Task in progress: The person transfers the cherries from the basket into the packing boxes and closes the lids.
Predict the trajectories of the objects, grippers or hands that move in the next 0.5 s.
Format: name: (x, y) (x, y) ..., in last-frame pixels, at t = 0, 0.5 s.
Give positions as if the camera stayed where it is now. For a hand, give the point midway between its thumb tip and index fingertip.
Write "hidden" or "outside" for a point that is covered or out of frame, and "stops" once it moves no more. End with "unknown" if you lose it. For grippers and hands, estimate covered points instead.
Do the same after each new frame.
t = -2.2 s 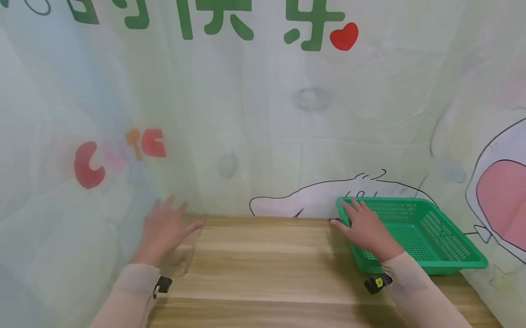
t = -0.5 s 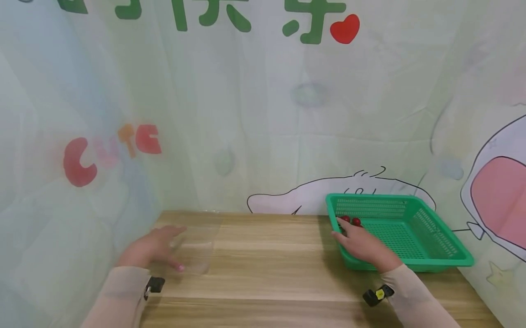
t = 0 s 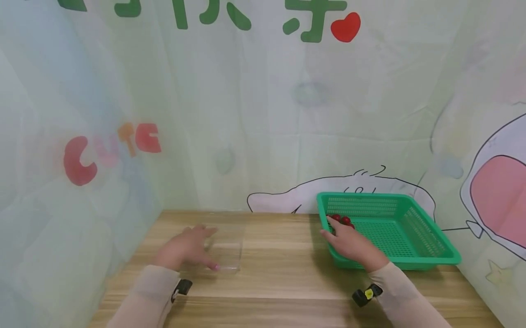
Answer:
clear plastic clamshell box: (220, 242) (251, 244)
left hand: (209, 246) (237, 247)

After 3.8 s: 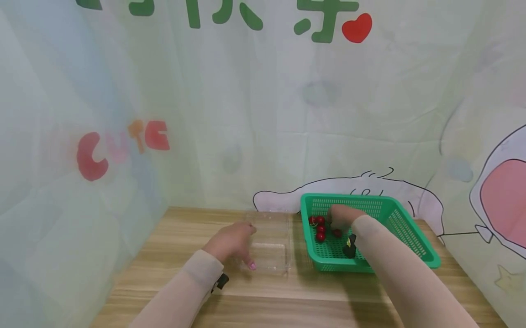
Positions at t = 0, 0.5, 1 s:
red cherry: (330, 221) (331, 216) (328, 201)
right hand: (319, 226) (319, 221) (312, 206)

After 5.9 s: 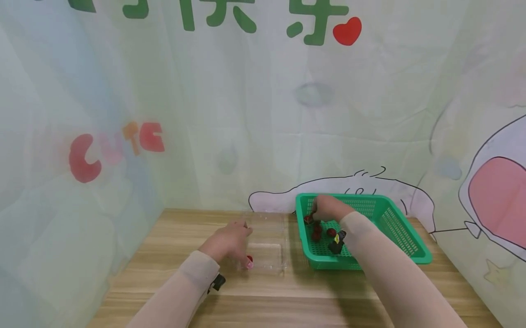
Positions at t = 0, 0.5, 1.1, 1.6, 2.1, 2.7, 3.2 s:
red cherry: (315, 211) (314, 202) (297, 203) (269, 227) (257, 250) (256, 259) (262, 261)
right hand: (303, 217) (305, 211) (286, 203) (258, 230) (248, 252) (248, 256) (259, 233)

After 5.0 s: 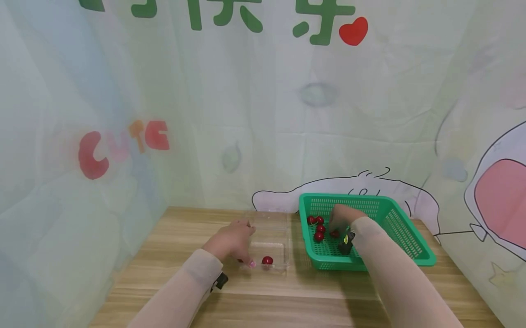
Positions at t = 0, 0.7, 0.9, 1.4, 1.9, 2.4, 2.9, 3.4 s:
red cherry: (334, 233) (337, 228) (334, 221) (316, 202) (277, 227) (259, 246) (257, 255) (257, 257)
right hand: (321, 231) (324, 230) (322, 222) (303, 206) (264, 230) (248, 247) (247, 253) (256, 238)

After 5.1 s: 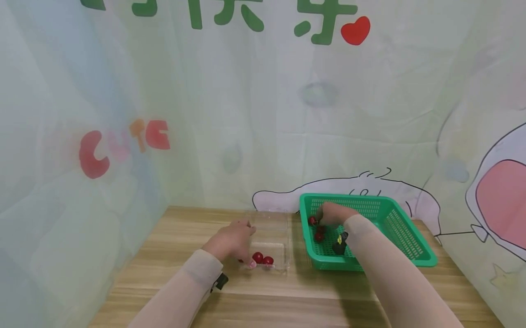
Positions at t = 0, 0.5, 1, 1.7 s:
red cherry: (320, 220) (320, 221) (323, 217) (311, 196)
right hand: (307, 224) (310, 228) (311, 222) (295, 202)

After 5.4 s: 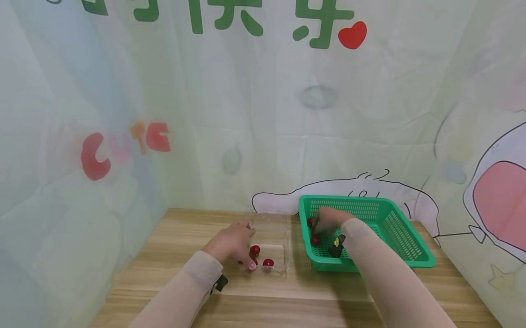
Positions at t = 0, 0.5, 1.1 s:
red cherry: (317, 229) (322, 220) (312, 203)
right hand: (303, 230) (308, 221) (299, 205)

